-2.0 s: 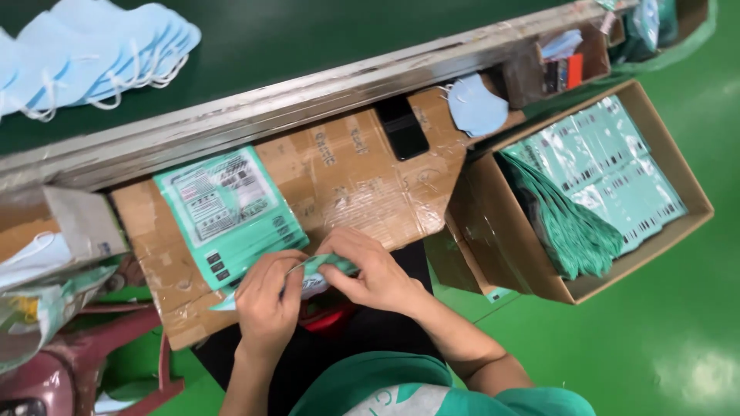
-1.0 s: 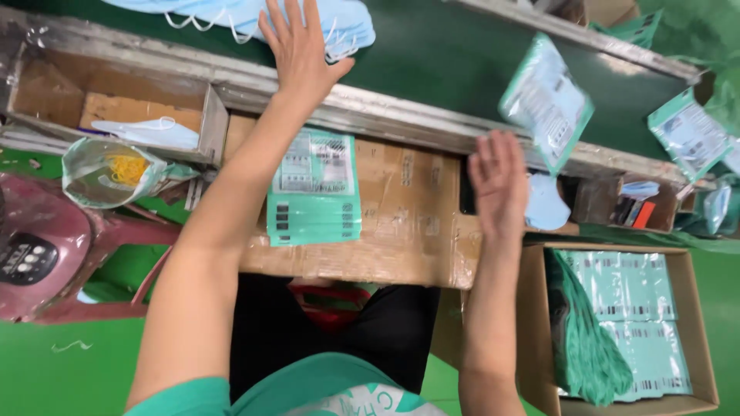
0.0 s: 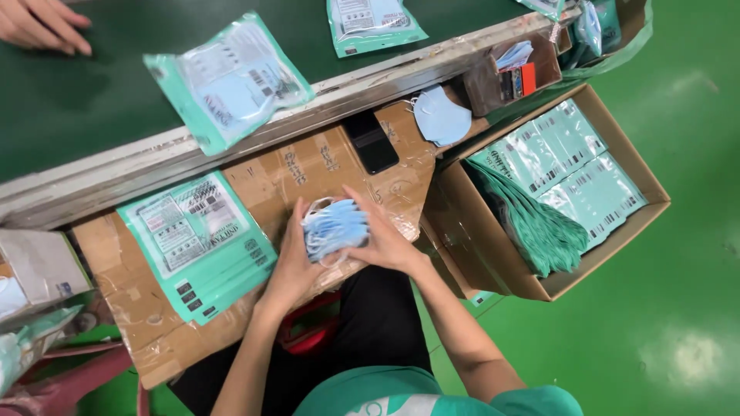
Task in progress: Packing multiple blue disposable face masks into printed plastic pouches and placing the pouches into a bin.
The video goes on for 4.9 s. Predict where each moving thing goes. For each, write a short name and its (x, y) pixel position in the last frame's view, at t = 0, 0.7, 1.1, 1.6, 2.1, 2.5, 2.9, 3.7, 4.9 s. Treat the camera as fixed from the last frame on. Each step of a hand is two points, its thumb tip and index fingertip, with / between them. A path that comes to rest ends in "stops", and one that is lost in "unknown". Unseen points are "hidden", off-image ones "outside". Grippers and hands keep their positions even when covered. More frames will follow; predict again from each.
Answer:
stack of blue face masks: (335, 229) (341, 242) (328, 228) (318, 206) (223, 265) (252, 269) (253, 258) (251, 213) hidden
green printed plastic pouch: hidden hidden hidden (77, 302) (52, 313) (68, 328) (133, 270) (197, 241) (166, 333)
left hand: (345, 261)/(296, 198) (348, 254)/(304, 206) (334, 243)/(296, 215) (205, 266)/(200, 260) (206, 259)/(205, 254) (248, 279)/(242, 273) (266, 264)/(252, 247) (307, 264)/(310, 250) (230, 266)/(231, 257)
right hand: (340, 258)/(340, 197) (336, 254)/(352, 199) (354, 231)/(353, 212) (357, 198)/(352, 183) (261, 229)/(262, 207) (283, 240)/(288, 227) (281, 238)/(285, 220) (326, 232)/(316, 221) (328, 224)/(327, 207)

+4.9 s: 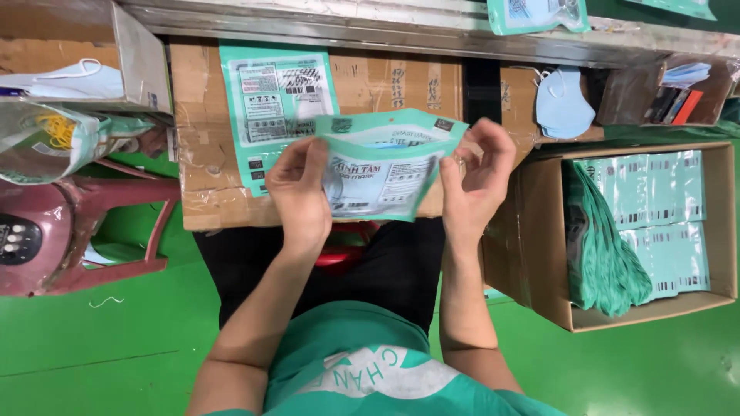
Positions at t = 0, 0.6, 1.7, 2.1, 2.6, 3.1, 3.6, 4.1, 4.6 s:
green printed plastic pouch: (384, 168) (399, 187) (337, 173) (436, 48) outside stops
stack of blue face masks: hidden hidden hidden hidden hidden outside (456, 144) (437, 156) (425, 161)
left hand: (325, 146)/(328, 138) (352, 161)/(354, 149) (326, 169)/(324, 163) (270, 132)/(257, 107) (262, 120)/(229, 98) outside (423, 133)/(434, 114) (420, 190)/(402, 119) (408, 175)/(404, 133)
right hand: (441, 150)/(452, 131) (445, 153)/(447, 155) (423, 170)/(422, 167) (443, 87)/(437, 67) (346, 118)/(355, 93) (378, 113)/(370, 95) (443, 142)/(471, 106) (426, 169)/(462, 127) (426, 173)/(444, 140)

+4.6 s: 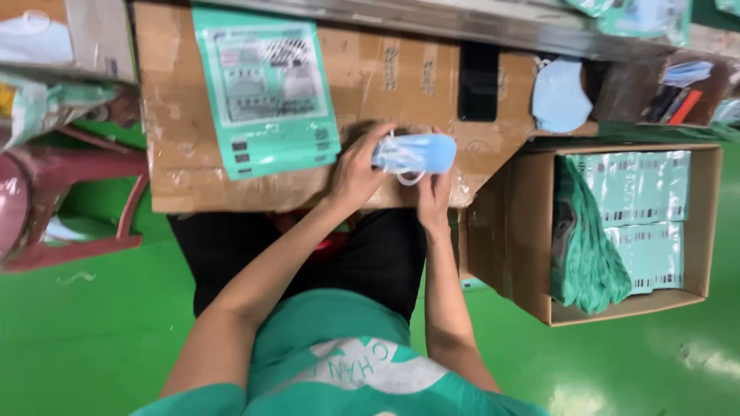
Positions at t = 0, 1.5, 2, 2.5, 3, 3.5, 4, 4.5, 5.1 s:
stack of blue face masks: (414, 154) (366, 155) (377, 133) (375, 80) hidden hidden hidden hidden hidden
green printed plastic pouch: hidden (343, 57) (334, 79) (355, 73) (383, 152) (354, 182) (340, 196) (342, 205) (310, 168)
left hand: (396, 167)/(393, 123) (313, 137)/(294, 114) (352, 145)/(344, 130) (381, 196)/(386, 183) (356, 174)/(361, 156) (313, 161)/(315, 148) (333, 188)/(333, 175) (359, 201)/(355, 188) (265, 131)/(269, 128)
right hand: (414, 166)/(435, 132) (387, 133)/(389, 126) (398, 143)/(426, 119) (391, 143)/(385, 137) (403, 162)/(422, 137) (415, 151)/(417, 152) (378, 186)/(383, 177) (371, 198)/(370, 185) (412, 165)/(421, 143)

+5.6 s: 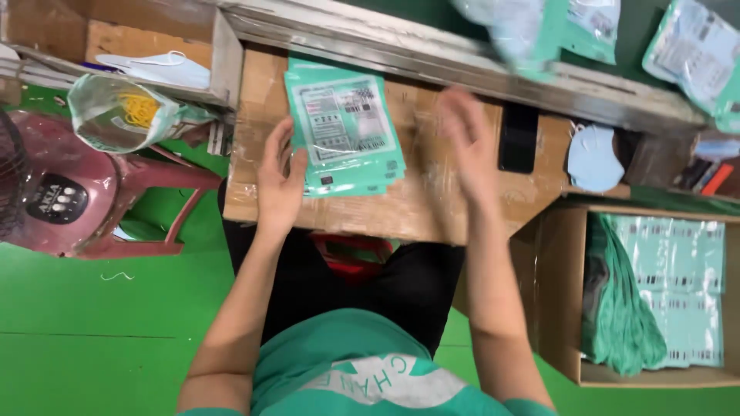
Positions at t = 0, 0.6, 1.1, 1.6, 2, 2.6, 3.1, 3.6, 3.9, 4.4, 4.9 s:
green printed plastic pouch: (517, 30) (588, 39) stops
stack of blue face masks: hidden hidden hidden hidden hidden hidden outside outside outside (479, 209) (453, 202)
stack of empty green pouches: (343, 127) (332, 126) (327, 129) (331, 131) (326, 128) (324, 134) stops
left hand: (305, 148)/(291, 118) (300, 142)/(283, 116) (291, 136)/(275, 110) (302, 144)/(277, 114) (302, 141)/(277, 112) (278, 94)/(266, 59) outside outside outside (463, 210)/(497, 195) (439, 226)/(444, 159)
right hand: (448, 118)/(451, 93) (367, 165)/(392, 135) (357, 167)/(384, 132) (359, 163)/(386, 132) (358, 161)/(385, 122) (413, 154)/(402, 134) (420, 153)/(405, 132) (417, 156)/(401, 137) (428, 163)/(414, 142) (457, 212)/(495, 192) (442, 220)/(492, 183)

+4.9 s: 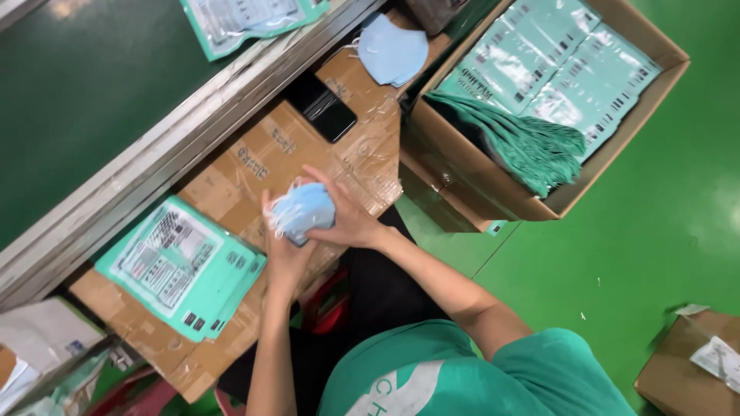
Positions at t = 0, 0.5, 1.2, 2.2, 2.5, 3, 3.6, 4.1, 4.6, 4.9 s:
stack of blue face masks: (303, 211) (310, 208) (219, 274) (277, 286) (238, 265) (131, 166) hidden hidden hidden hidden
green printed plastic pouch: hidden hidden (132, 283) (208, 257) (164, 261) (129, 171) (284, 246) outside outside outside
left hand: (320, 233)/(260, 193) (302, 236)/(258, 215) (191, 289)/(184, 277) (240, 303)/(217, 290) (234, 288)/(220, 279) (236, 234)/(241, 226) (250, 264)/(234, 231) outside outside/(524, 387) outside
right hand: (311, 232)/(304, 172) (325, 215)/(319, 192) (230, 252)/(219, 245) (274, 261)/(277, 243) (267, 250)/(274, 217) (223, 180)/(215, 183) (354, 220)/(339, 196) outside outside outside

